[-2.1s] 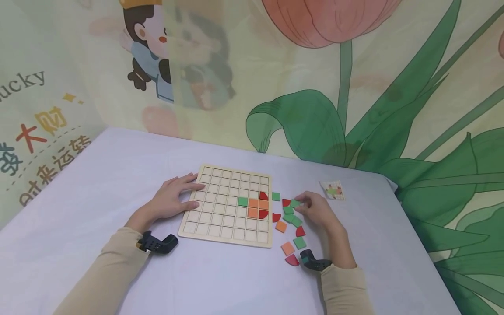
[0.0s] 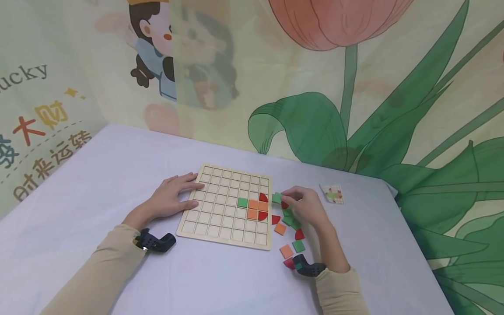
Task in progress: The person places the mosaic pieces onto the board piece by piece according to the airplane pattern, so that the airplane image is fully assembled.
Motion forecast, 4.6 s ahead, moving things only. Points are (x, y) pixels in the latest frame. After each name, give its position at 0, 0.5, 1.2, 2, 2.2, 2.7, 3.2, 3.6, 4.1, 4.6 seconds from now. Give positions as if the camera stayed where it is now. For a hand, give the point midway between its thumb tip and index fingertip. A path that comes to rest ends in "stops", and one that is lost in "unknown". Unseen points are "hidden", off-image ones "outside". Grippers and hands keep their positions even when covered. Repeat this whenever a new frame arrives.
green square tile: (278, 198) (260, 202) (247, 206) (242, 210) stops
right hand: (281, 197) (263, 201) (249, 207) (244, 210) (243, 211) (243, 213) (242, 214) (242, 214) (243, 216) (274, 200)

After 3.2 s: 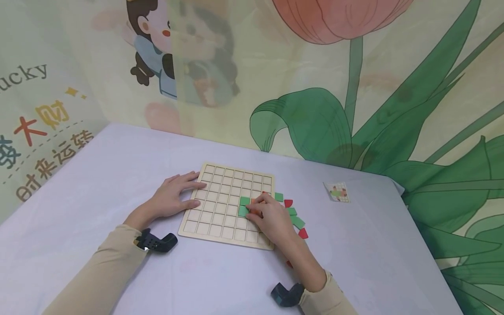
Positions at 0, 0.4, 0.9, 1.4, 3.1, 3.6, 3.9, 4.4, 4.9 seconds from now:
green square tile: (279, 197) (279, 197) (279, 197) (279, 197) (280, 196) (277, 191) (256, 192) (237, 196) (235, 198)
right hand: (244, 213) (245, 213) (245, 215) (277, 199) (280, 199) (277, 195) (255, 195) (235, 198) (234, 199)

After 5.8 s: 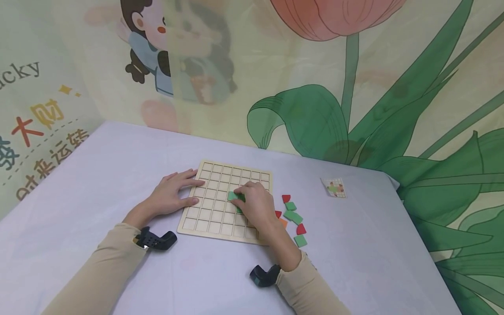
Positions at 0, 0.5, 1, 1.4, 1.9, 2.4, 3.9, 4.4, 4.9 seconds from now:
green square tile: (291, 207) (291, 207) (291, 207) (291, 207) (291, 207) hidden (290, 206) (284, 196) (258, 195)
right hand: (232, 197) (231, 197) (232, 198) (232, 199) (230, 200) (253, 191) (289, 208) (285, 196) (260, 195)

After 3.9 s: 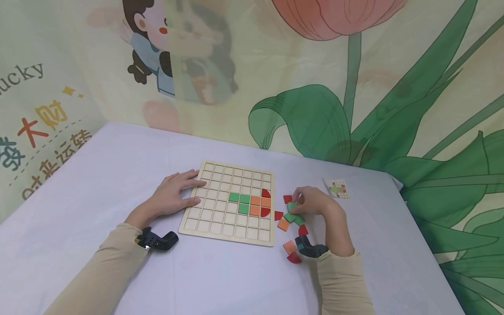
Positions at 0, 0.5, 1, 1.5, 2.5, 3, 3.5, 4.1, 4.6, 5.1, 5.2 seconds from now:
green square tile: (292, 207) (286, 197) (260, 196) (241, 200) (231, 207) stops
right hand: (291, 209) (287, 197) (262, 196) (243, 200) (233, 206) (233, 207) (233, 208) (233, 210) (233, 211) (251, 210) (264, 209)

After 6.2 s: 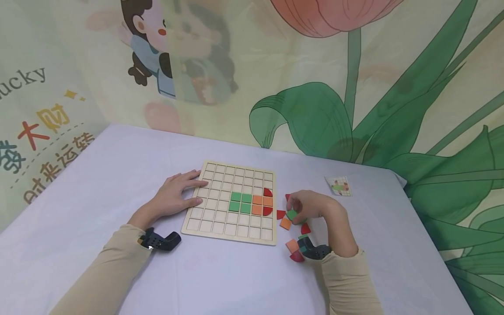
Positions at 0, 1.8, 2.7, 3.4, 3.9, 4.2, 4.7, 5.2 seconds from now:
green square tile: (291, 214) (263, 191) (234, 192) (224, 195) stops
right hand: (290, 219) (258, 196) (228, 196) (220, 196) (221, 199) (229, 206) (232, 209) (247, 201)

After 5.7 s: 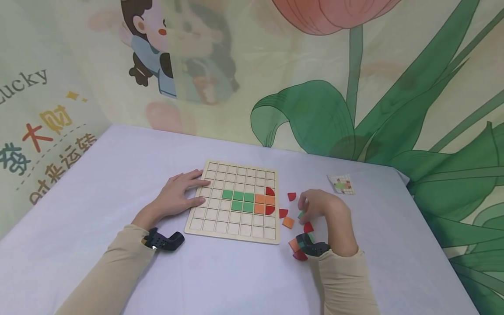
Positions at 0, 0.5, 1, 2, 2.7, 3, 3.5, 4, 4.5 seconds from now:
green square tile: (302, 216) (300, 213) (270, 195) (225, 204) stops
green square tile: (308, 239) (308, 239) (308, 239) (308, 239) (308, 239) (308, 238) (307, 238) (305, 234) (279, 201)
right hand: (300, 217) (297, 214) (264, 198) (222, 207) (271, 225) (297, 243) (303, 244) (302, 235) (277, 200)

